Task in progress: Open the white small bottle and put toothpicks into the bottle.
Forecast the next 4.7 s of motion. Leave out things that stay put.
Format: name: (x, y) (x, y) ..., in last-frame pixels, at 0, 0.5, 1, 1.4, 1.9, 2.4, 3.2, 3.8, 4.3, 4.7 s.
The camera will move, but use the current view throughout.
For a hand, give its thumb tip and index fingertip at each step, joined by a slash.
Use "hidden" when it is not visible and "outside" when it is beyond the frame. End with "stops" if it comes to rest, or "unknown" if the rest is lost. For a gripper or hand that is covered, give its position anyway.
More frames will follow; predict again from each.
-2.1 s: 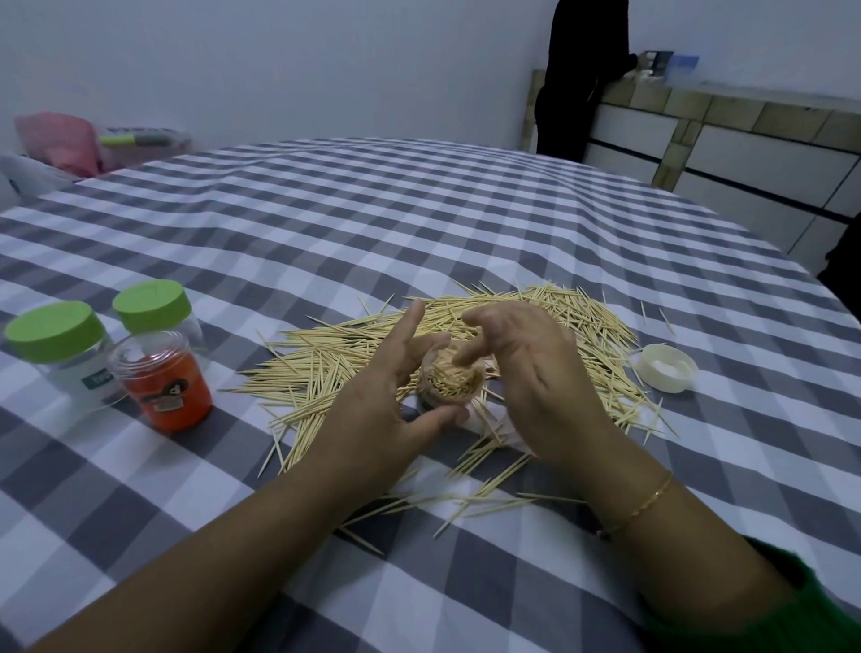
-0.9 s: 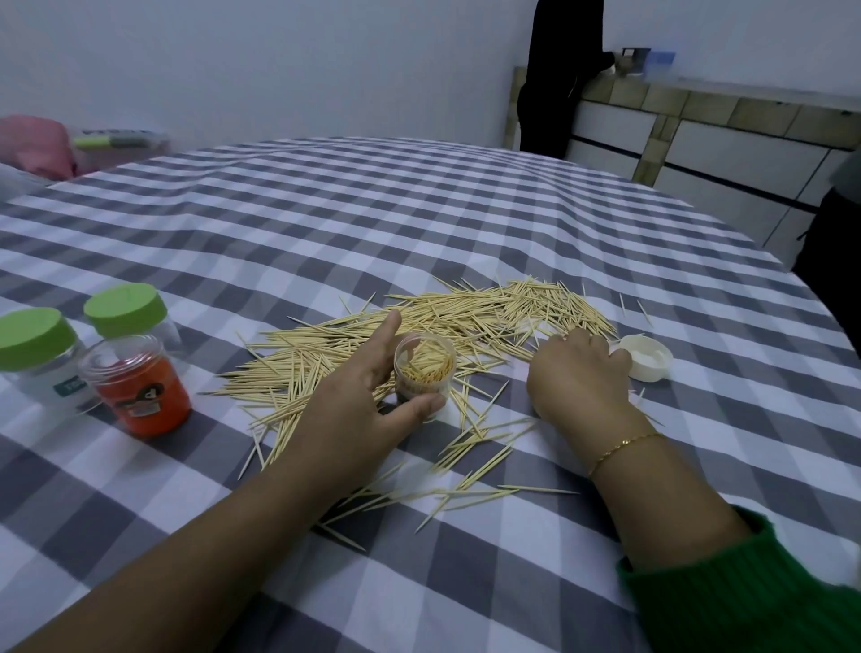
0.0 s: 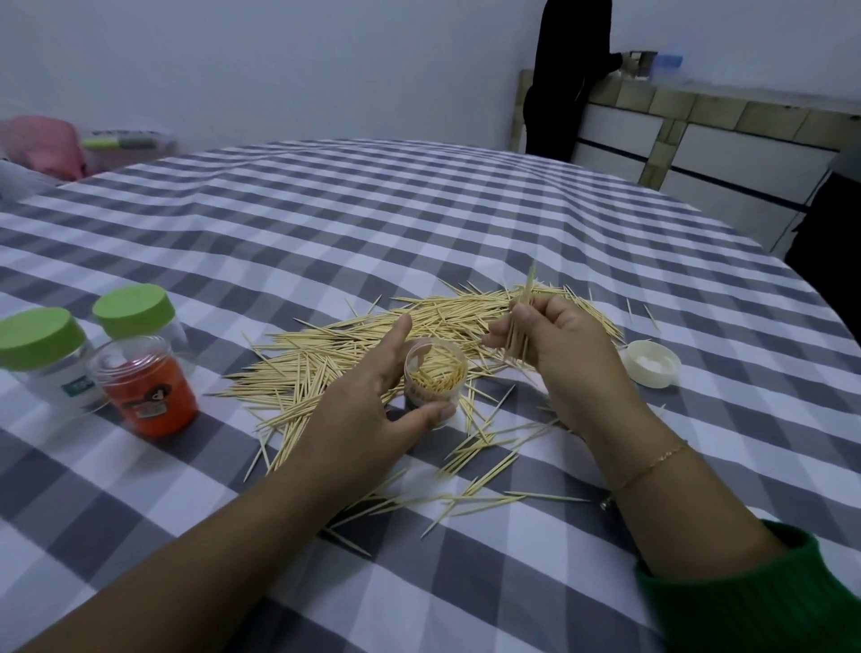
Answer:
bunch of wooden toothpicks: (521, 316) (492, 302) (449, 334) hidden hidden hidden hidden hidden hidden hidden
bunch of wooden toothpicks: hidden hidden hidden hidden hidden hidden (482, 304) (481, 287) (441, 313) (426, 352)
left hand: (448, 412)/(405, 303) (452, 417)/(414, 308) (448, 415)/(410, 309) (449, 412)/(405, 303) (440, 401)/(392, 304) (437, 396)/(382, 303) (441, 397)/(388, 299) (447, 408)/(401, 302) (448, 405)/(404, 301) (443, 407)/(395, 302)
right hand: (518, 304)/(504, 307) (493, 288)/(480, 286) (442, 333)/(426, 329) (479, 303)/(456, 287) (461, 367)/(457, 317) (470, 339)/(463, 336) (478, 304)/(466, 323) (470, 288)/(449, 300) (429, 326)/(407, 318) (424, 329)/(410, 333)

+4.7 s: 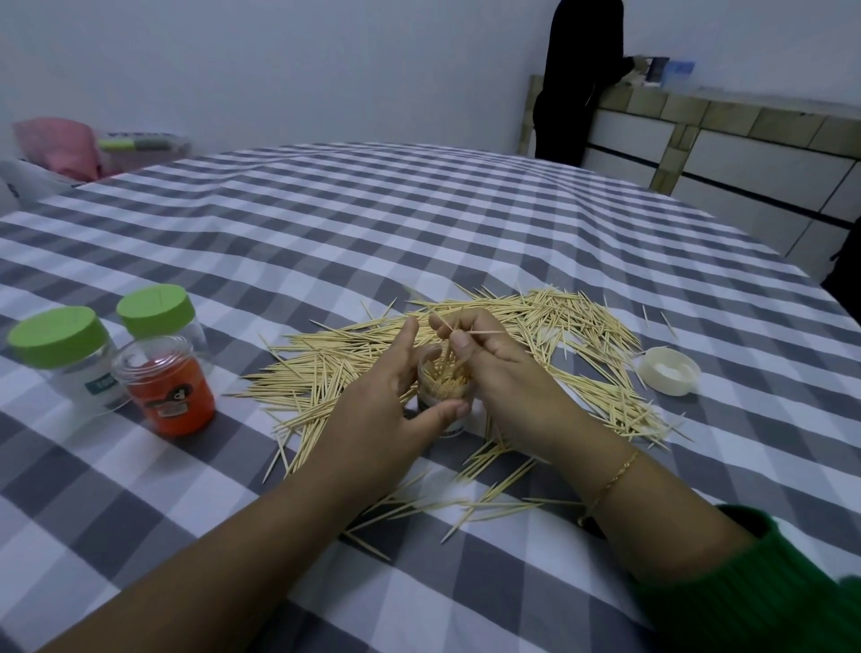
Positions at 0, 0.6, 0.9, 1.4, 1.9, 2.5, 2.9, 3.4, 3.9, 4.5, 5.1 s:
bunch of wooden toothpicks: hidden hidden hidden hidden hidden hidden hidden hidden hidden (509, 345) (533, 293)
right hand: (443, 333)/(430, 336) (450, 337)/(425, 324) (462, 320)/(439, 318) (458, 338)/(454, 325) (448, 328)/(450, 343) (458, 321)/(429, 292) (601, 377)/(577, 382) (601, 390)/(600, 398) (560, 370)/(552, 350) (523, 349)/(506, 365) (513, 293)/(501, 289)

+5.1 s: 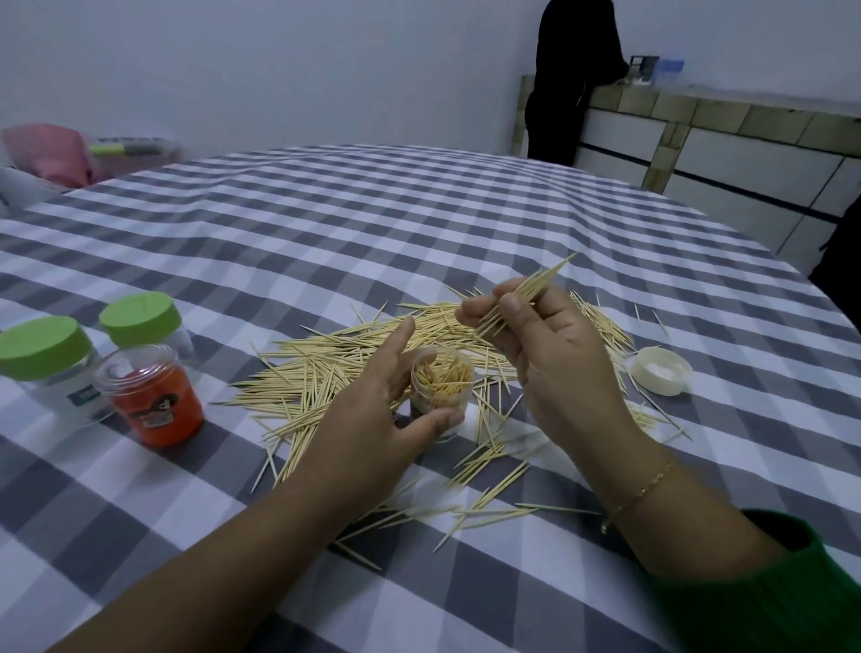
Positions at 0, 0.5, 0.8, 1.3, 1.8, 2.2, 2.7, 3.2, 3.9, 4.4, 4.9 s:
bunch of wooden toothpicks: (522, 295) (441, 368) hidden hidden hidden hidden hidden hidden hidden hidden hidden
bunch of wooden toothpicks: hidden hidden hidden (591, 403) (567, 390) (551, 362) (529, 324) (526, 301) (446, 370) hidden hidden
left hand: (458, 420)/(414, 309) (452, 420)/(414, 313) (453, 420)/(413, 310) (459, 423)/(415, 312) (464, 425)/(417, 310) (464, 426)/(419, 311) (462, 425)/(415, 313) (460, 422)/(414, 314) (458, 419)/(412, 310) (458, 421)/(394, 304) (462, 426)/(396, 302)
right hand: (502, 295)/(490, 291) (445, 333)/(427, 308) (443, 335)/(417, 320) (591, 389)/(575, 399) (601, 404)/(588, 391) (568, 395)/(547, 386) (537, 330)/(523, 335) (515, 299)/(502, 298) (456, 329)/(436, 302) (443, 351)/(428, 321) (525, 350)/(505, 335)

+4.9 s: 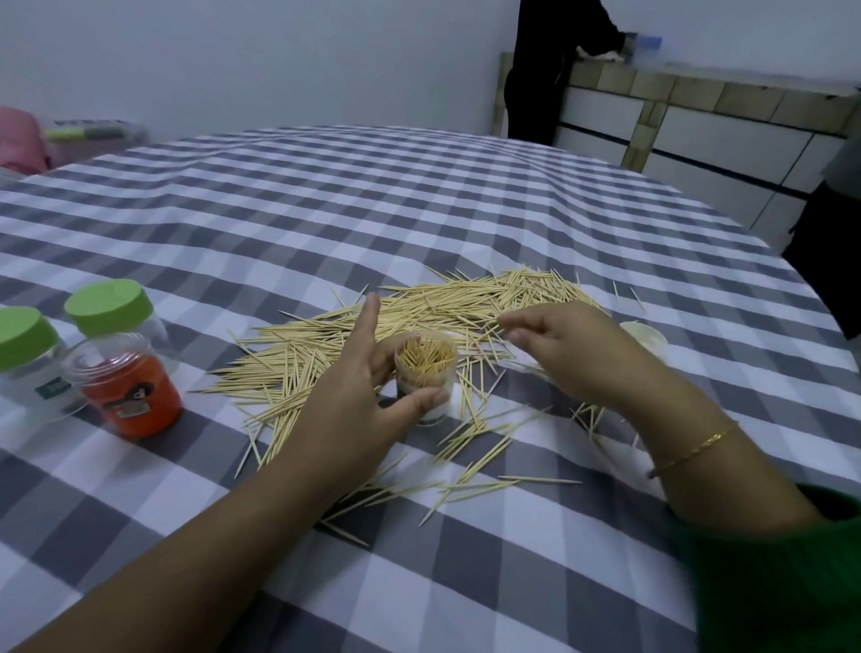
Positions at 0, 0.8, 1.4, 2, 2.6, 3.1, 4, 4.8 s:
bunch of wooden toothpicks: hidden (574, 385) (572, 391) (558, 388) (544, 378) (521, 376) hidden (498, 267)
right hand: (506, 328)/(486, 314) (595, 380)/(570, 352) (597, 383)/(572, 358) (571, 391)/(551, 349) (558, 383)/(544, 355) (504, 356)/(551, 394) (550, 356)/(542, 348) (489, 261)/(470, 264)

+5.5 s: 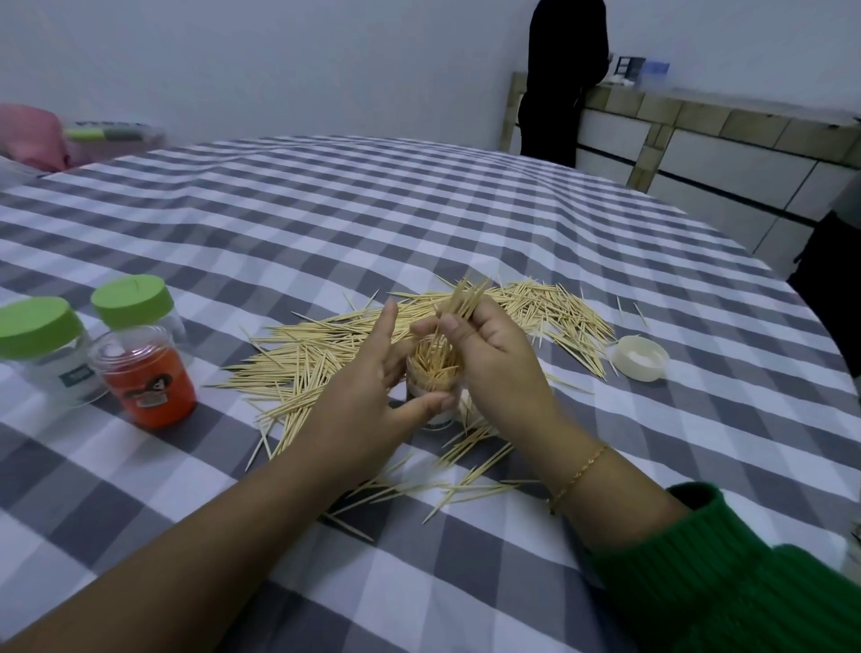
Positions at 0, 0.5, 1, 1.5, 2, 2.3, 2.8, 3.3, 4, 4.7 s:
bunch of wooden toothpicks: (449, 323) (436, 352) hidden hidden hidden hidden hidden hidden hidden hidden
bunch of wooden toothpicks: hidden hidden hidden (487, 457) (470, 464) (454, 461) (472, 430) (471, 424) (484, 381) (485, 358)
left hand: (455, 405)/(393, 288) (450, 404)/(392, 290) (447, 401)/(391, 290) (452, 400)/(388, 290) (452, 402)/(385, 292) (447, 397)/(385, 290) (446, 396)/(385, 290) (448, 397)/(382, 291) (443, 390)/(378, 286) (442, 392)/(378, 287)
right hand: (445, 317)/(426, 313) (445, 306)/(419, 292) (422, 329)/(406, 327) (526, 467)/(521, 471) (464, 485)/(430, 448) (462, 455)/(420, 437) (500, 433)/(469, 427) (474, 415)/(459, 375) (495, 375)/(502, 368) (513, 367)/(504, 352)

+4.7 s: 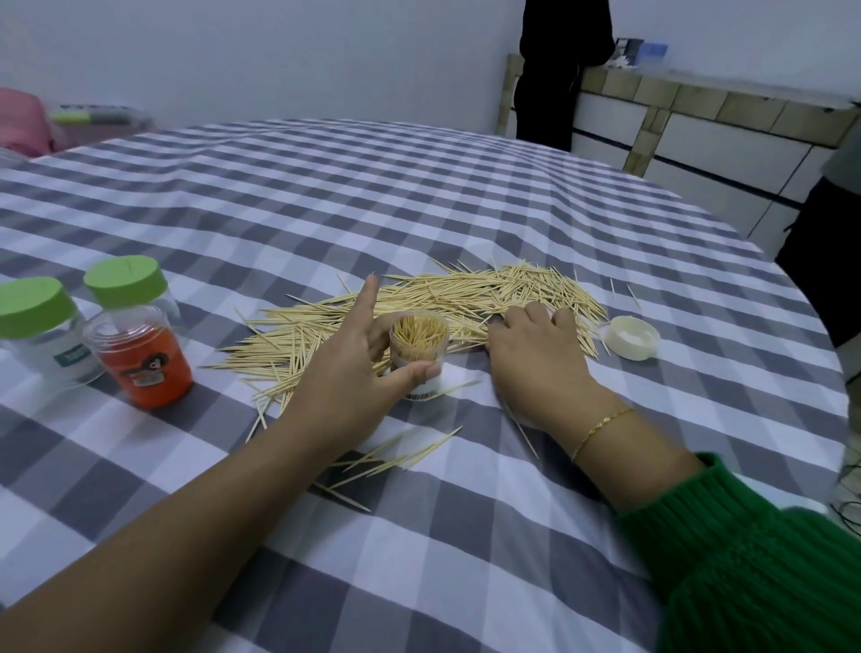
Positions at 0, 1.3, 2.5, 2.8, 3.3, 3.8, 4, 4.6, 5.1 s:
bunch of wooden toothpicks: (479, 338) (511, 234) hidden hidden hidden hidden hidden hidden hidden
bunch of wooden toothpicks: hidden hidden hidden hidden (541, 383) (535, 382) (530, 379) (479, 345) hidden
right hand: (507, 346)/(498, 332) (502, 233)/(484, 235) (402, 324)/(391, 304) (423, 308)/(404, 277) (556, 355)/(531, 354) (558, 395)/(553, 391) (555, 379)/(541, 389) (493, 348)/(463, 323) (481, 343)/(482, 343)

